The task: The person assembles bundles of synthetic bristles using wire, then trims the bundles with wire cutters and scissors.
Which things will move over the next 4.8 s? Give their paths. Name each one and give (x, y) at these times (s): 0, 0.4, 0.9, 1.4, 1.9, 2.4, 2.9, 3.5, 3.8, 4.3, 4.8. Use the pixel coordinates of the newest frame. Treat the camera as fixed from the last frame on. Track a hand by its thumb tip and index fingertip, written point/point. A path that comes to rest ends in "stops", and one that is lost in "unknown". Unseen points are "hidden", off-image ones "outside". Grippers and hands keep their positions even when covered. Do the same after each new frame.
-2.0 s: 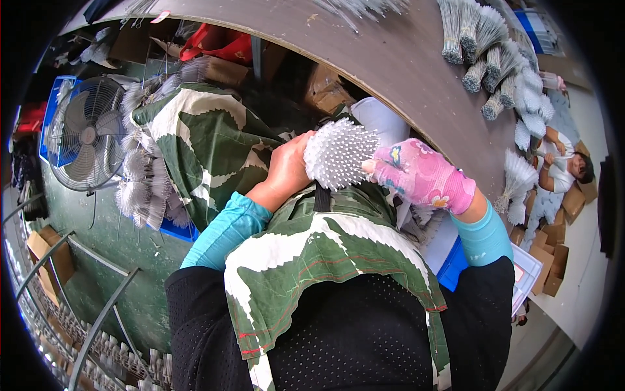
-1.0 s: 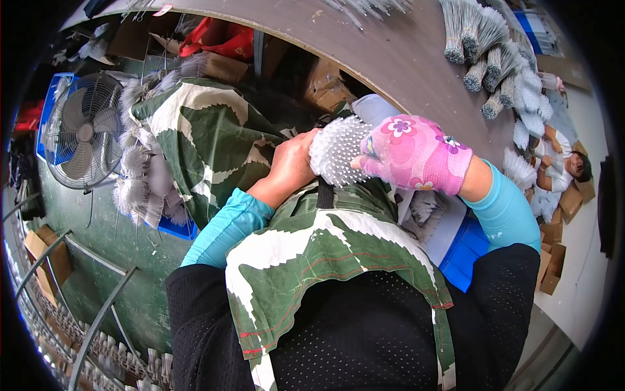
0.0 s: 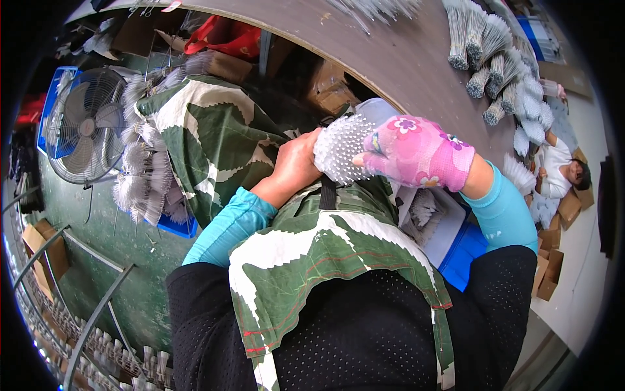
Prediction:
bundle of white bristle wire brushes: (342, 144) (343, 141) (349, 143) (335, 129) (329, 140) (322, 151) (323, 152) (326, 153) (327, 154) (328, 153) (335, 147)
right hand: (363, 161)/(386, 157) (368, 157)/(384, 156) (367, 157)/(378, 157) (375, 104)/(371, 108) (362, 136)/(355, 126) (394, 129)/(378, 135) (377, 157)/(381, 162) (361, 154)/(370, 153) (355, 158)/(371, 149) (352, 156)/(368, 147) (348, 177)/(362, 175)

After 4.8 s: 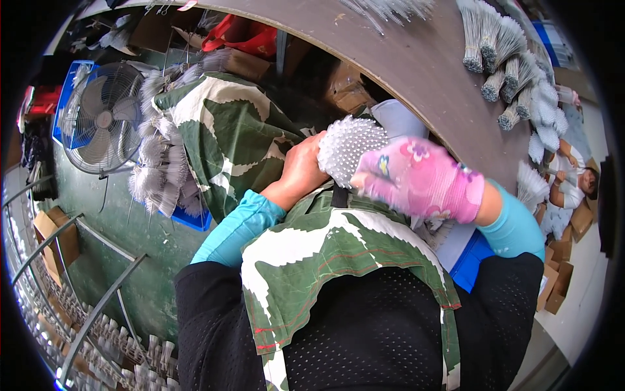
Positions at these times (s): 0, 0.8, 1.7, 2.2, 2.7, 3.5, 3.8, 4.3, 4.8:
bundle of white bristle wire brushes: (350, 151) (343, 135) (342, 130) (336, 140) (336, 143) stops
small dark thread snips: hidden hidden hidden (377, 175) (396, 133) (386, 151) (387, 151) stops
left hand: (339, 160)/(337, 141) (330, 153)/(329, 136) (331, 150)/(329, 136) (331, 151)/(333, 134) (337, 152)/(340, 133) (334, 165)/(333, 141) (330, 161)/(332, 144) (325, 164)/(331, 148) (322, 163)/(330, 147)
right hand: (359, 181)/(374, 180) (333, 173)/(330, 182) (332, 164)/(326, 174) (378, 175)/(371, 189) (389, 143)/(380, 136) (373, 149)/(365, 138) (376, 151)/(366, 141) (380, 152)/(370, 140) (404, 147)/(381, 154)

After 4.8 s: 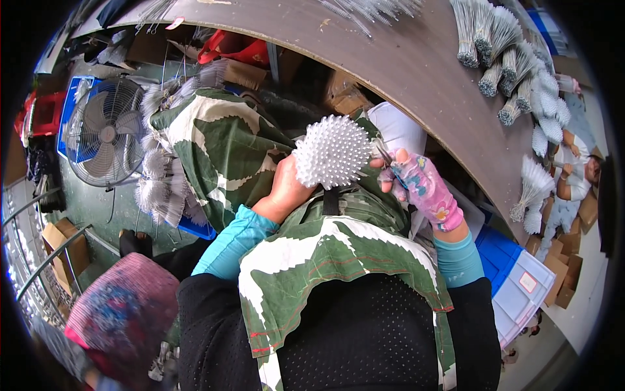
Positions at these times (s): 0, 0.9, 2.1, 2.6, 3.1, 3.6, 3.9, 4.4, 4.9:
bundle of white bristle wire brushes: (334, 152) (339, 155) (346, 161) (344, 160) (348, 161) (346, 164) (349, 163) (339, 161) (335, 160)
small dark thread snips: (385, 155) hidden hidden hidden hidden hidden hidden (389, 137) (378, 134)
left hand: (319, 170)/(326, 154) (331, 167)/(324, 148) (336, 170)/(323, 151) (334, 170)/(325, 151) stops
right hand: (397, 152)/(376, 160) (365, 171)/(379, 187) (366, 173)/(384, 170) (362, 176)/(380, 164) (365, 166)/(384, 156) (355, 168)/(375, 158) (373, 150)/(395, 151) (389, 122)/(382, 141) (384, 123)/(367, 141)

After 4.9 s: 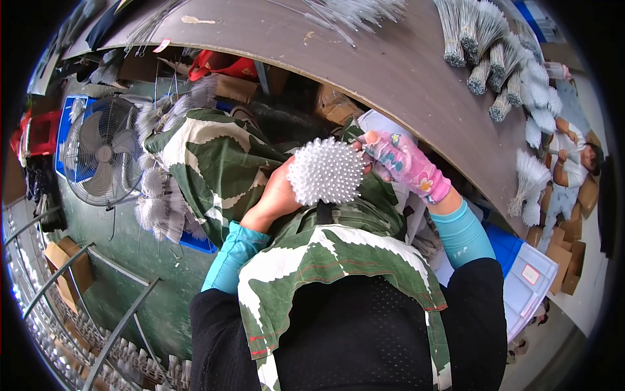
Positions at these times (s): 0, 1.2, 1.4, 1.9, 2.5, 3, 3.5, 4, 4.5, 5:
bundle of white bristle wire brushes: (326, 172) (185, 106) (147, 112) (114, 139) (268, 110) (325, 118) (322, 120) (319, 121) (300, 94) (248, 67)
small dark thread snips: (365, 146) outside (176, 5) (134, 54) (352, 61) (376, 105) (371, 106) (369, 109) hidden hidden
left hand: (322, 182)/(323, 158) (253, 148)/(222, 86) (196, 122)/(165, 91) (173, 123)/(147, 111) (305, 117)/(297, 69) (327, 128)/(324, 108) (326, 131)/(323, 111) (323, 131)/(321, 109) (262, 146)/(237, 96) (175, 140)/(156, 132)
right hand: (370, 135)/(356, 153) (225, 37)/(213, 18) (164, 30)/(154, 30) (128, 109)/(108, 55) (325, 110)/(301, 44) (362, 120)/(354, 85) (356, 123)/(351, 85) (354, 127)/(350, 87) (324, 107)/(309, 70) (313, 73)/(288, 23)

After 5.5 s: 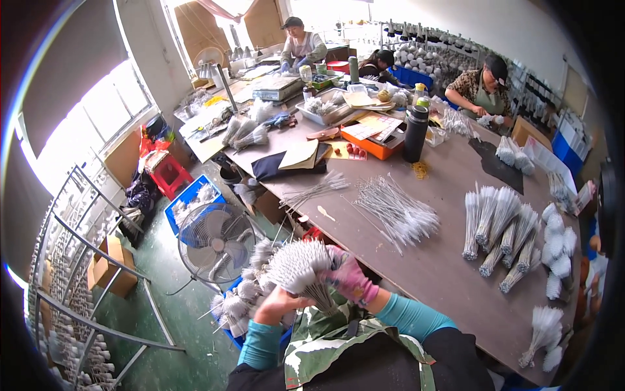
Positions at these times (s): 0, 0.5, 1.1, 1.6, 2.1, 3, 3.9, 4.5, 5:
bundle of white bristle wire brushes: (301, 270) (291, 257) (294, 255) (294, 255) (291, 265) (285, 276) (283, 281) (277, 275) (280, 276)
small dark thread snips: hidden (340, 256) (341, 252) (341, 237) (336, 231) (331, 237) (321, 239) (323, 237) (330, 229)
left hand: (311, 301)/(308, 266) (307, 272)/(306, 257) (312, 265)/(308, 250) (314, 265)/(309, 251) (308, 274)/(300, 259) (304, 291)/(301, 271) (298, 293)/(300, 277) (289, 289)/(294, 269) (288, 293)/(298, 270)
right hand: (314, 273)/(313, 252) (323, 261)/(321, 239) (329, 268)/(326, 232) (325, 241)/(320, 220) (329, 245)/(321, 233) (326, 251)/(316, 243) (312, 253)/(304, 244) (314, 250)/(307, 240) (317, 240)/(310, 234)

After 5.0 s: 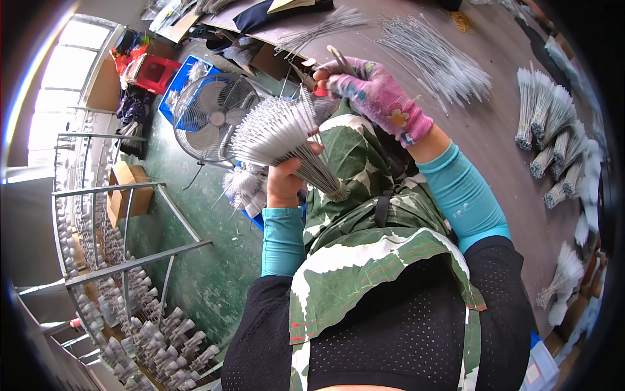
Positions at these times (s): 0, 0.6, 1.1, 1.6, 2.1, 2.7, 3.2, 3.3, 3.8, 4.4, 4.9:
bundle of white bristle wire brushes: (281, 140) (290, 144) (282, 133) (281, 140) (291, 150) (289, 152) (287, 152) (287, 150) (286, 132) (284, 134) (274, 129)
small dark thread snips: (345, 66) (337, 85) (377, 70) (355, 70) (362, 97) (352, 145) (362, 127) (359, 114) (357, 65) (335, 68) (313, 59)
left hand: (295, 162)/(306, 128) (281, 167)/(317, 133) (294, 150)/(302, 124) (297, 163)/(308, 131) (290, 178)/(322, 148) (285, 180)/(318, 142) (278, 179)/(317, 142) (278, 176)/(316, 139) (302, 153)/(309, 121) (297, 155)/(313, 124) (281, 151)/(302, 124)
right hand: (326, 82)/(315, 76) (318, 97)/(313, 101) (356, 86)/(342, 79) (337, 88)/(322, 80) (343, 73)/(325, 99) (326, 121)/(331, 155) (334, 101)/(333, 132) (336, 87)/(327, 116) (337, 90)/(328, 81) (314, 91)/(303, 77) (300, 73)/(296, 69)

